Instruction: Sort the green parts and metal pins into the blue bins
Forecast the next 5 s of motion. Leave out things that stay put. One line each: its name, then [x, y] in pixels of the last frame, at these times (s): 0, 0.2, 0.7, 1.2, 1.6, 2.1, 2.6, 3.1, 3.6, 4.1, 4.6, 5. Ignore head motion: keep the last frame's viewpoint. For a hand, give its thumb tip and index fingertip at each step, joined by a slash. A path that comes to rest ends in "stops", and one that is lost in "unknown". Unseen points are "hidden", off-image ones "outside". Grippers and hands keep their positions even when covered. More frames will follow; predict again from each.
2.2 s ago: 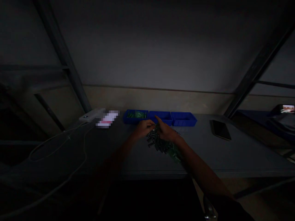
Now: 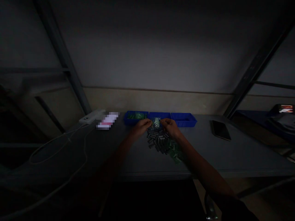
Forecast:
green circuit board in clear bag: [157, 123] [156, 123] [155, 123] [142, 115] [139, 114] [143, 116] hidden hidden hidden hidden hidden hidden
green circuit board in clear bag: [173, 149] [173, 149] [173, 149] [173, 149] [173, 149] [173, 149] [173, 149] [167, 139] [161, 125] stops
left hand: [153, 122]/[152, 125] [153, 123]/[152, 124] [155, 124]/[153, 119] [140, 115]/[139, 115] [135, 112]/[135, 108] [142, 116]/[141, 112] [166, 132]/[163, 133] [164, 134]/[163, 134] [159, 123]/[160, 121] [158, 121]/[158, 121] [158, 121]/[157, 125] [157, 121]/[156, 126]
right hand: [159, 120]/[161, 124] [160, 120]/[160, 123] [158, 122]/[159, 123] [158, 123]/[160, 118] [162, 119]/[163, 117] [165, 122]/[165, 121] [170, 142]/[168, 139] [164, 132]/[166, 132] [159, 126]/[159, 127] [163, 122]/[163, 122] stops

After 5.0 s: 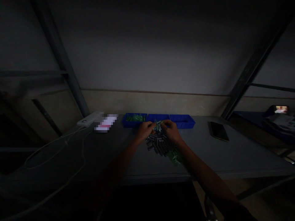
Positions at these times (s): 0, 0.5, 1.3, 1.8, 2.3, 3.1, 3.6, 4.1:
green circuit board in clear bag: [158, 126] [159, 126] [158, 126] [159, 131] [158, 132] [157, 125] [150, 119] [118, 110]
left hand: [156, 123]/[154, 128] [156, 123]/[156, 127] [158, 127]/[156, 127] [157, 133]/[159, 132] [153, 133]/[158, 132] [153, 121]/[154, 127] [150, 119]/[149, 123] [117, 113]/[119, 115]
right hand: [161, 124]/[161, 124] [161, 123]/[160, 123] [160, 127]/[161, 127] [160, 135]/[161, 132] [162, 133]/[158, 133] [162, 127]/[158, 125] [158, 128]/[156, 125] [158, 128]/[157, 127]

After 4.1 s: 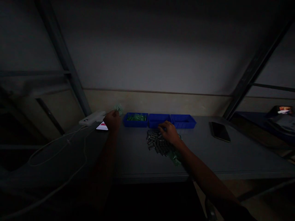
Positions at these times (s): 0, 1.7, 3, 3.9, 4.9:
green circuit board in clear bag: [176, 158] [176, 158] [159, 126] [157, 125] [164, 119]
right hand: [159, 127]/[157, 127] [166, 125]/[164, 124] [166, 118]/[162, 125] [161, 124]/[162, 128] [168, 119]/[168, 123]

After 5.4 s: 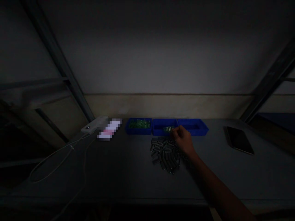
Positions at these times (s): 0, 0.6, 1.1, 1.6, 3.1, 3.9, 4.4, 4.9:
green circuit board in clear bag: [168, 130] [165, 133] [158, 131] [158, 128] [125, 116] [135, 123] hidden hidden
right hand: [173, 129]/[174, 133] [168, 130]/[171, 133] [162, 132]/[160, 132] [163, 136]/[158, 135] [165, 135]/[160, 134] [163, 134]/[159, 134] [165, 131]/[163, 132] [173, 132]/[170, 133]

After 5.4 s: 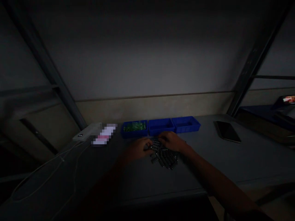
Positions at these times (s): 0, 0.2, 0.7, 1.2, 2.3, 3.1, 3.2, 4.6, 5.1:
first small bunch of metal pins: [154, 142] [153, 145] [155, 141] [153, 140] [173, 128] hidden hidden hidden hidden
second small bunch of metal pins: hidden hidden hidden hidden [154, 145] [154, 145] [154, 145] [153, 139] [163, 129]
left hand: [151, 151]/[153, 146] [149, 148]/[151, 146] [150, 139]/[151, 137] [150, 137]/[151, 139] [152, 150]/[155, 149] [149, 138]/[149, 144] [149, 138]/[149, 144] [151, 138]/[151, 138] [152, 148]/[155, 146]
right hand: [160, 140]/[158, 141] [157, 143]/[155, 143] [153, 144]/[153, 142] [153, 141]/[154, 139] [171, 126]/[172, 125] [165, 133]/[163, 133] [162, 138]/[159, 134] [153, 139]/[153, 138] [160, 127]/[161, 127]

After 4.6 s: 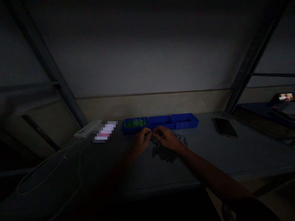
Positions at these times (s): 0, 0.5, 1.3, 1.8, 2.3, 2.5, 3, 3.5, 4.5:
second small bunch of metal pins: [153, 133] [163, 125] [161, 126] [162, 127] [160, 125] hidden hidden hidden hidden
third small bunch of metal pins: hidden hidden [152, 137] [152, 136] [152, 135] [151, 134] [149, 133] [151, 132] [148, 131]
left hand: [151, 133]/[152, 134] [152, 144]/[155, 141] [151, 136]/[151, 140] [151, 135]/[150, 139] [150, 134]/[150, 138] [148, 132]/[149, 137] [147, 130]/[147, 136] [150, 132]/[150, 131] [147, 130]/[148, 132]
right hand: [153, 134]/[153, 133] [160, 124]/[161, 124] [158, 123]/[158, 125] [159, 125]/[160, 128] [158, 125]/[158, 125] [153, 128]/[154, 128] [151, 133]/[152, 134] stops

